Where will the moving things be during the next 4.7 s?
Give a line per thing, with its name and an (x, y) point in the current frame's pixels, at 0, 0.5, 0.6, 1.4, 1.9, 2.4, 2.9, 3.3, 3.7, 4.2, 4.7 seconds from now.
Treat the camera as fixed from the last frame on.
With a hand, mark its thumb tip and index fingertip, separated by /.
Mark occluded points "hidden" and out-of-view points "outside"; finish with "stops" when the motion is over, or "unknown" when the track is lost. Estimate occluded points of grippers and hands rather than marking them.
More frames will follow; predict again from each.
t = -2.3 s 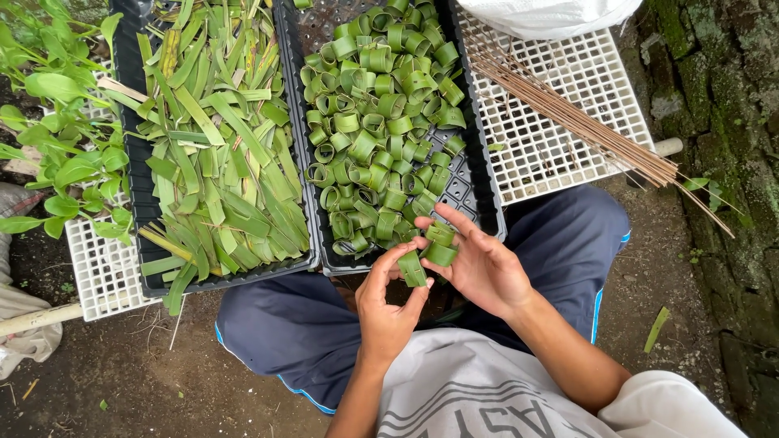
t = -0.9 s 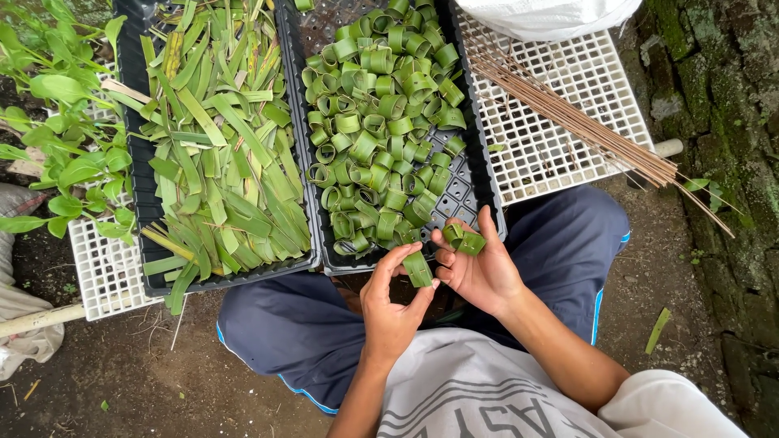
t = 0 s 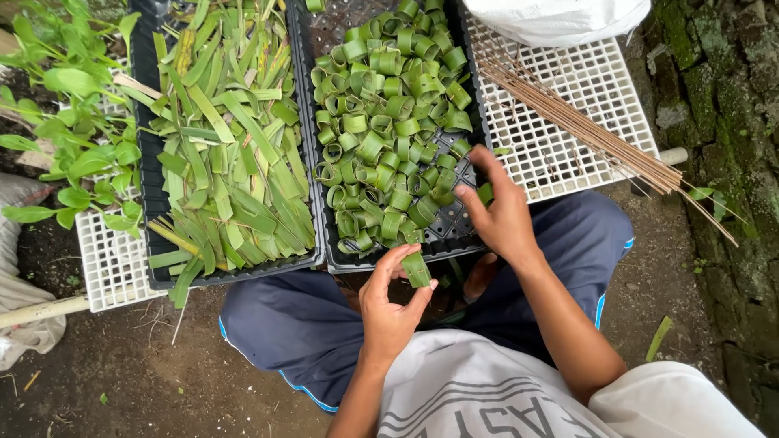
green leaf ring: (416, 269) (444, 278) (465, 234) hidden hidden hidden hidden hidden hidden hidden hidden
handful of green leaf rings: hidden hidden hidden hidden hidden (447, 198) (421, 145) (413, 144) (418, 145) (417, 145) (414, 152)
left hand: (435, 283)/(411, 250) (453, 299)/(439, 247) (459, 300)/(410, 247) (443, 297)/(435, 261) (447, 301)/(438, 263) (431, 230)/(418, 189) (411, 149)/(406, 110) (399, 156)/(395, 127) (396, 157)/(404, 132) (385, 155)/(383, 134) (406, 155)/(405, 149)
right hand: (460, 188)/(469, 158) (439, 259)/(430, 265) (468, 207)/(455, 214) (432, 191)/(431, 151) (410, 207)/(404, 184) (449, 167)/(424, 172) (417, 155)/(398, 136) (417, 151)/(408, 131) (417, 159)/(415, 131) (414, 158)/(414, 133) (416, 155)/(406, 136)

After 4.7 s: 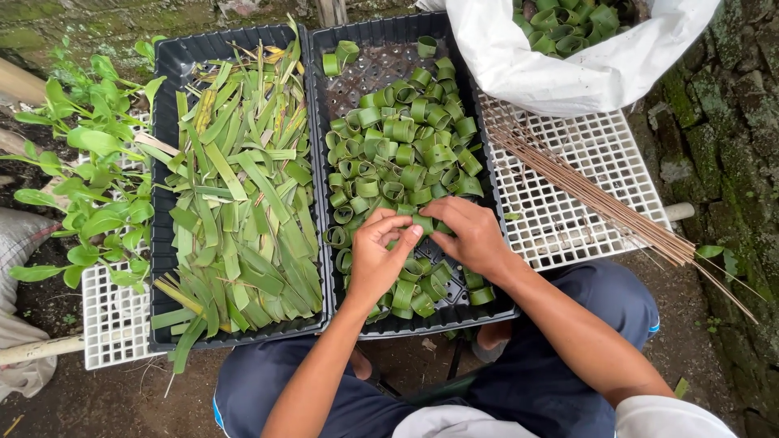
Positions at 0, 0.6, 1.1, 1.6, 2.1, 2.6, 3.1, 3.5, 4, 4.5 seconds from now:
handful of green leaf rings: (426, 224) (428, 218) (434, 214) (438, 209) (446, 210) (435, 207) (430, 217) stops
left hand: (419, 228)/(418, 220) (416, 232)/(420, 227) (395, 219)/(396, 214) (395, 218)/(396, 214) (395, 219)/(396, 215) (396, 220)/(397, 216) (401, 221)/(401, 216) stops
right hand: (427, 226)/(419, 209) (431, 234)/(423, 211) (452, 230)/(427, 195) (456, 215)/(435, 185) (460, 192)/(439, 199) (444, 213)/(430, 188) (440, 212)/(433, 196) (440, 216)/(433, 195) (454, 230)/(435, 186) (449, 225)/(431, 185)

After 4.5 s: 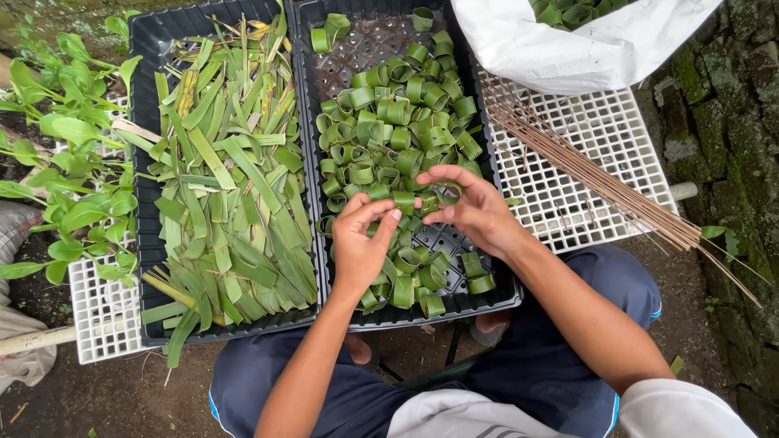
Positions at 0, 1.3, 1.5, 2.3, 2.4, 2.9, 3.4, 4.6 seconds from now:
handful of green leaf rings: (426, 201) (434, 212) (437, 220) outside outside outside hidden hidden
left hand: (398, 213)/(400, 206) (416, 227)/(423, 208) (420, 235)/(430, 214) (403, 233)/(381, 194) (401, 233)/(377, 193) (392, 226)/(370, 187) (386, 225)/(372, 183) (401, 234)/(409, 213)
right hand: (447, 215)/(427, 173) (418, 225)/(418, 199) (412, 235)/(409, 206) outside outside outside outside (432, 239)/(432, 246)

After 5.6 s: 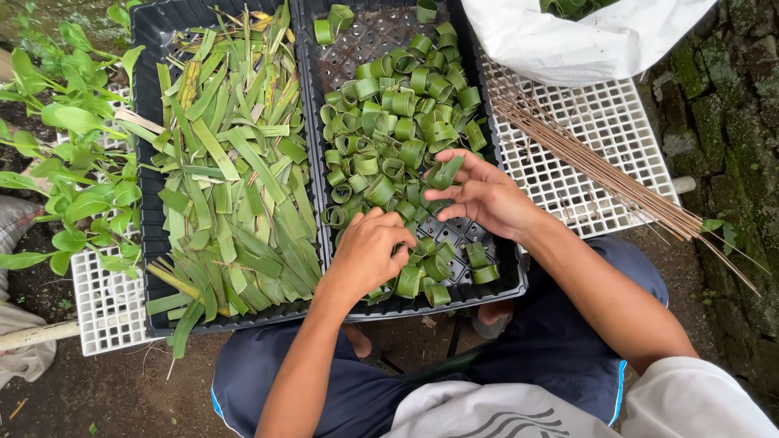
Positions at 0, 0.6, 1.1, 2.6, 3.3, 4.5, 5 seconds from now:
bunch of rolled green leaf rings: (444, 173) (439, 212) (437, 222) (451, 241) (483, 170) (451, 207) (439, 213)
left hand: (402, 245)/(413, 246) (411, 218)/(430, 220) (440, 230)/(435, 229) (432, 237)/(432, 225) (419, 258)/(421, 252) (411, 218)/(421, 223) (423, 228)/(430, 229)
right hand: (458, 194)/(437, 159) (425, 223)/(414, 202) (421, 223)/(414, 190) (440, 218)/(415, 232) (485, 137)/(463, 135) (425, 236)/(419, 189) (431, 219)/(414, 205)

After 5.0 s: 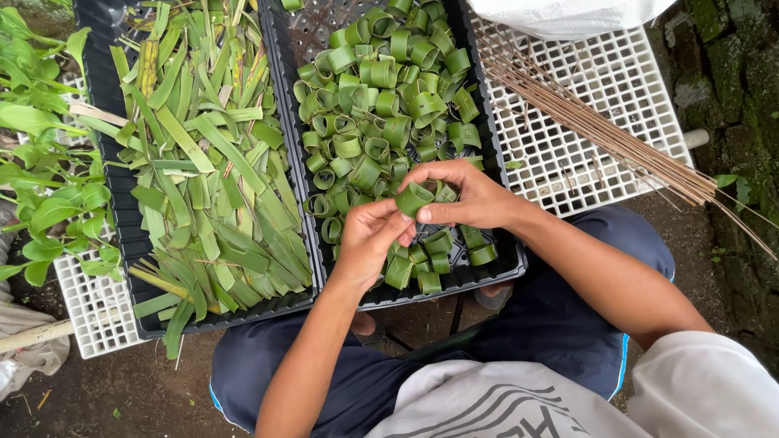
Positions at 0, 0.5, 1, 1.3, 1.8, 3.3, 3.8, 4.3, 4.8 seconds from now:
bunch of rolled green leaf rings: (426, 196) (465, 154) (466, 172) (441, 190) (458, 154) (483, 137) hidden hidden hidden
left hand: (410, 213)/(418, 214) (436, 248)/(432, 239) (396, 207)/(402, 209) (394, 200)/(401, 197) (432, 254)/(449, 248) (379, 194)/(377, 165) (378, 194)/(375, 164) (316, 180)/(302, 149) (367, 207)/(356, 175)
right hand: (417, 205)/(398, 189) (466, 136)/(440, 129) (435, 191)/(435, 188) (418, 218)/(400, 158) (434, 178)/(431, 142) (476, 130)/(447, 102) unknown

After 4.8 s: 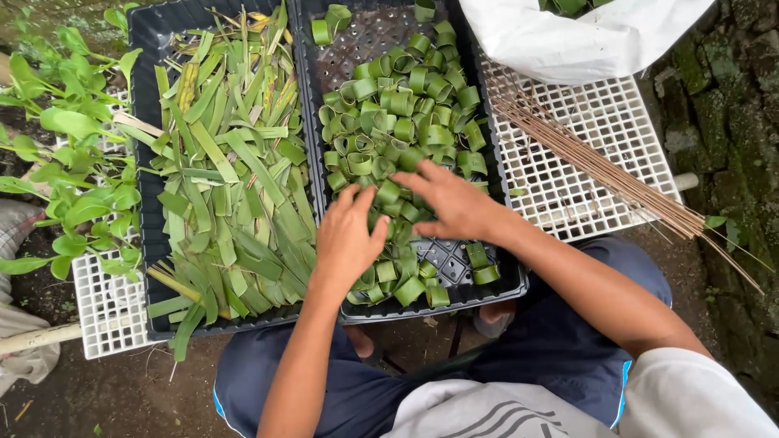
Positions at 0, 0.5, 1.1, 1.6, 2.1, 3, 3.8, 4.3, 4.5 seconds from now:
small green leaf ring: hidden (358, 194) (365, 189) (352, 196) (342, 195) (392, 199) (384, 212) (403, 210) (410, 205)
left hand: (382, 220)/(373, 190) (374, 210)/(360, 162) (363, 202)/(347, 172) (351, 209)/(355, 181) (330, 199)/(340, 183) (370, 210)/(384, 184) (371, 226)/(381, 226) (383, 219)/(393, 219) (389, 213)/(400, 212)
right hand: (413, 228)/(389, 174) (456, 205)/(441, 186) (455, 179)/(440, 145) (426, 203)/(420, 189) (420, 238)/(424, 238) (419, 184)/(427, 199) (417, 190)/(420, 197) (414, 219)/(397, 188) (412, 215)/(397, 193)

